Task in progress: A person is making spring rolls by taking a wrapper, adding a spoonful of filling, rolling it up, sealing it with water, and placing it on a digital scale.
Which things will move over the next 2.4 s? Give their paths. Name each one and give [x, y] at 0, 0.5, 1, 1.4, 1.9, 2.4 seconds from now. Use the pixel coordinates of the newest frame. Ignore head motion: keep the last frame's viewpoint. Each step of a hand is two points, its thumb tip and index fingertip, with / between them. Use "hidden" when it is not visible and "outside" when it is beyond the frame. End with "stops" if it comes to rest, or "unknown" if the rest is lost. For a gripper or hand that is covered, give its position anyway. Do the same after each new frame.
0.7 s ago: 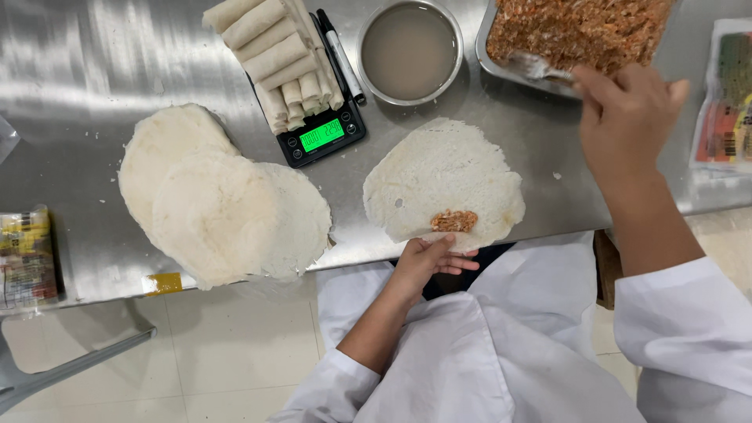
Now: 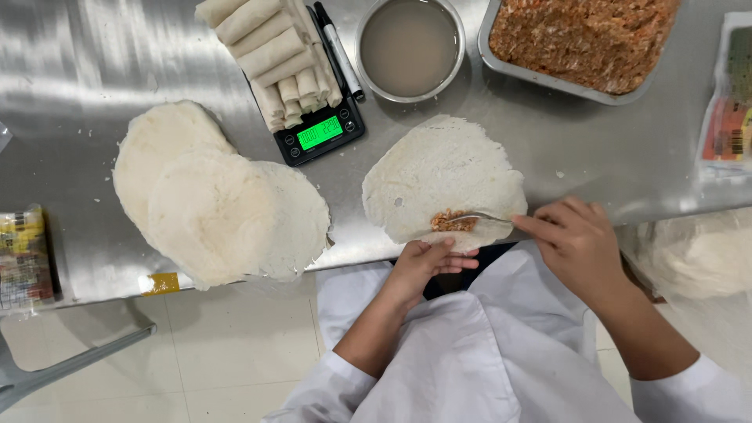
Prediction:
metal fork: [503, 220] [604, 88] stops
spring roll wrapper with filling: [443, 182] [438, 168] [439, 170] [443, 170] [464, 169] [451, 166]
left hand: [451, 237]/[469, 246] [458, 211]/[454, 194] [425, 201]/[421, 186] [414, 216]/[417, 207] [448, 206]/[473, 193] [441, 214]/[454, 223]
right hand: [547, 216]/[526, 214] [494, 191]/[481, 185] [471, 193]/[465, 194] [450, 203]/[432, 205] [516, 197]/[511, 185] [470, 209]/[464, 199]

